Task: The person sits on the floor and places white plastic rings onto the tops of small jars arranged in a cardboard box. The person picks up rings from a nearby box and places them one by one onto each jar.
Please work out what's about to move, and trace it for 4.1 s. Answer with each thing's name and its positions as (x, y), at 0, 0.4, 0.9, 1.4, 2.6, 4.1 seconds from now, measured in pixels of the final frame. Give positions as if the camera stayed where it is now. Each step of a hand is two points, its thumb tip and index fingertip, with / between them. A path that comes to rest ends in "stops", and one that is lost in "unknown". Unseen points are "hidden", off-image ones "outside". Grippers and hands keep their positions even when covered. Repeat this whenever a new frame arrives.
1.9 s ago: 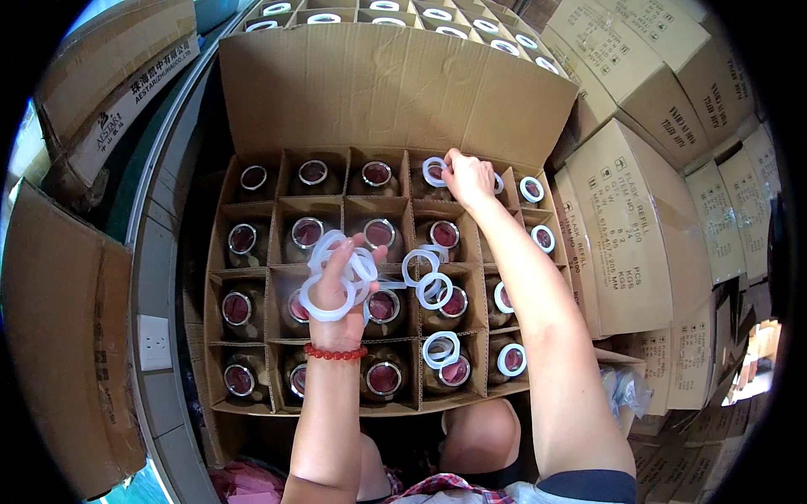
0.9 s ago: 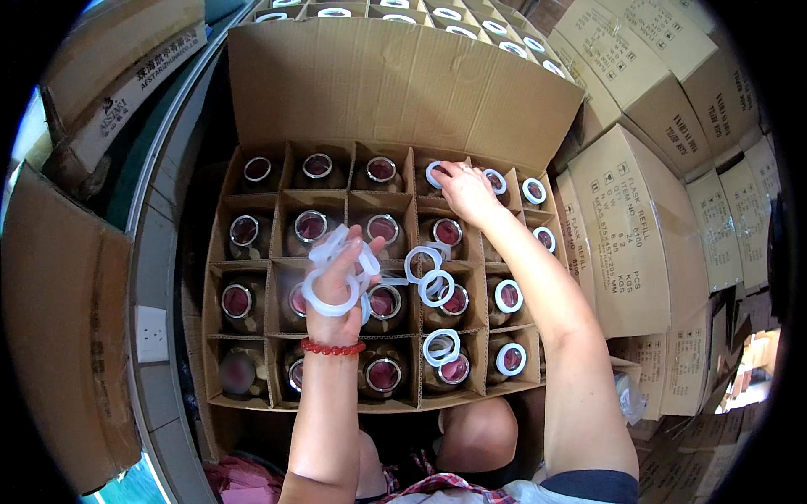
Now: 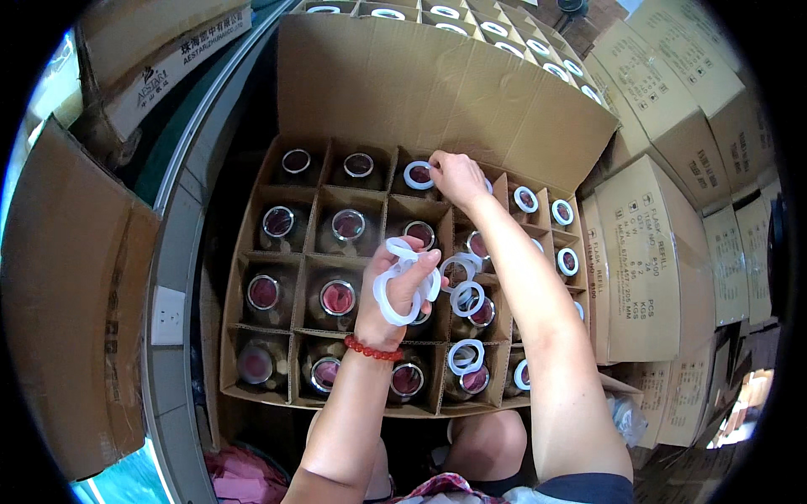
white plastic ring: hidden hidden (383, 189) (360, 162) (343, 165) (343, 165)
white plastic ring: hidden hidden hidden hidden (259, 230) (277, 165)
bunch of white plastic rings: (405, 280) (409, 279) (394, 273) (383, 273) (299, 282) (297, 278)
left hand: (435, 253)/(422, 244) (437, 252)/(417, 240) (411, 237)/(386, 226) (396, 232)/(394, 230) (297, 237)/(297, 239) (296, 242)/(295, 230)
right hand: (433, 169)/(437, 164) (444, 185)/(441, 177) (394, 192)/(392, 197) (375, 176)/(375, 170) (329, 201)/(326, 215) (299, 171)/(307, 153)

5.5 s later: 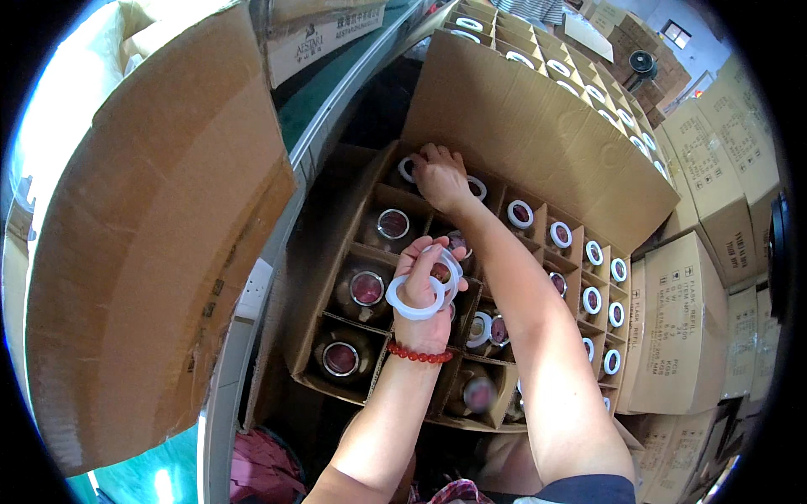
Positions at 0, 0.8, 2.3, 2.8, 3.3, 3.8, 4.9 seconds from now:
white plastic ring: hidden hidden (397, 244) (399, 245) (403, 212) (395, 223) (400, 226)
white plastic ring: hidden hidden (378, 286) (377, 286) (360, 289) (335, 287) (446, 249)
bunch of white plastic rings: (422, 282) (401, 271) hidden hidden hidden hidden hidden
left hand: (433, 249)/(429, 238) (407, 245)/(408, 230) (393, 243)/(394, 230) (387, 240)/(395, 224) (363, 245)/(366, 227) (332, 236)/(338, 229) (441, 249)/(426, 223)
right hand: (418, 169)/(416, 156) (486, 203)/(473, 194) (473, 267)/(466, 249) (489, 251)/(475, 223) (419, 202)/(416, 194) (418, 240)/(411, 229) (467, 266)/(463, 254)

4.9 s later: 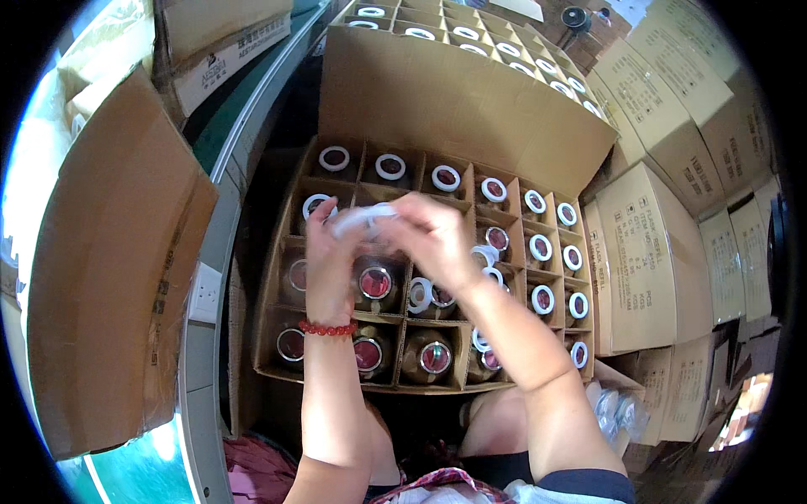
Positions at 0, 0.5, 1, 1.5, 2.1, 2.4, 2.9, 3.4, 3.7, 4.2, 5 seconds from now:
white plastic ring: (362, 219) (451, 223) stops
white plastic ring: hidden hidden hidden hidden (471, 258) (471, 258) (506, 211) (493, 236) (491, 235) (492, 236) (502, 239)
white plastic ring: hidden hidden hidden hidden hidden hidden (494, 255) (494, 255) (494, 255) (494, 255) (552, 293)
left hand: (357, 220)/(343, 200) (353, 225)/(333, 206) (317, 211)/(320, 189) (326, 210)/(325, 191) (425, 241)/(427, 235) (442, 233)/(432, 230) (447, 237)/(440, 236) (444, 236)/(438, 231) (441, 235)/(446, 217) (442, 235)/(446, 215) (439, 238)/(442, 228)
right hand: (381, 230)/(376, 220) (453, 241)/(456, 233) (451, 243)/(450, 234) (454, 240)/(443, 233) (497, 214)/(491, 206) (484, 242)/(486, 231) (507, 218)/(511, 212) (500, 244)/(498, 239) (502, 238)/(500, 232) (483, 243)/(485, 233) (559, 291)/(558, 275)

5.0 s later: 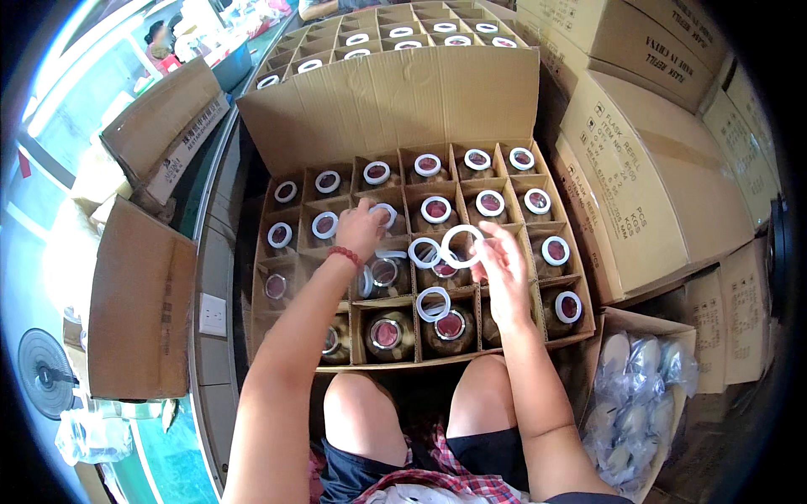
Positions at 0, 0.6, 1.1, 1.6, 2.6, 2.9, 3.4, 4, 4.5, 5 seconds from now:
white plastic ring: (462, 246) (493, 291) (482, 281) (443, 260) stops
white plastic ring: (432, 304) (432, 304) (432, 304) (432, 304) (432, 304) (432, 304) (432, 304) (431, 274) (379, 276) (392, 259)
white plastic ring: (425, 252) (423, 247) (364, 233) (392, 262) hidden hidden (393, 349) (386, 333) (388, 329) (391, 326)
bunch of white plastic rings: hidden hidden hidden hidden (366, 287) (353, 272) (378, 370) (375, 353) (381, 342) (389, 343)
left hand: (383, 229)/(385, 220) (413, 270)/(414, 258) (365, 231)/(365, 227) (384, 258)/(386, 243) (357, 277)/(362, 266) (346, 268)/(350, 251) (385, 351)/(386, 342) (370, 344)/(373, 323) (374, 330)/(375, 310) (380, 332)/(379, 325)
right hand: (481, 242)/(480, 225) (513, 290)/(514, 285) (497, 279)/(497, 272) (450, 256)/(452, 253) (461, 276)/(451, 270) (469, 277)/(458, 269) (468, 272)/(459, 263) (445, 267)/(450, 263) (397, 284)/(395, 276) (407, 271)/(406, 262)

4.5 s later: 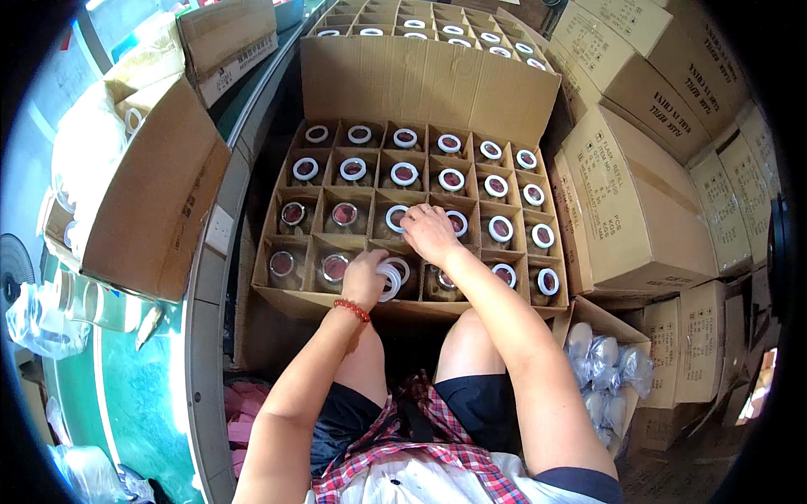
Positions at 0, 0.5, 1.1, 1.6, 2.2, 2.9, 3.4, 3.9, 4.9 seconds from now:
white plastic ring: (400, 219) (415, 207) (404, 217) stops
white plastic ring: (441, 260) (441, 260) (441, 260) (441, 260) (448, 257) (453, 272) (453, 270) (456, 275) hidden
bunch of white plastic rings: (386, 282) (393, 284) (400, 291) (396, 299) (393, 289) (440, 310) (441, 308) (423, 288) (299, 256)
left hand: (381, 270)/(387, 252) (387, 273)/(387, 266) (399, 284)/(406, 276) (393, 288)/(401, 268) (389, 280)/(401, 261) (436, 298)/(449, 279) (438, 296)/(455, 277) (417, 280)/(423, 252) (296, 253)/(297, 239)
right hand: (410, 233)/(409, 226) (422, 223)/(421, 216) (424, 230)/(415, 226) (434, 239)/(435, 235) (459, 246)/(455, 250) (466, 264)/(469, 263) (468, 270)/(468, 265) (452, 267)/(447, 258) (362, 205)/(366, 201)

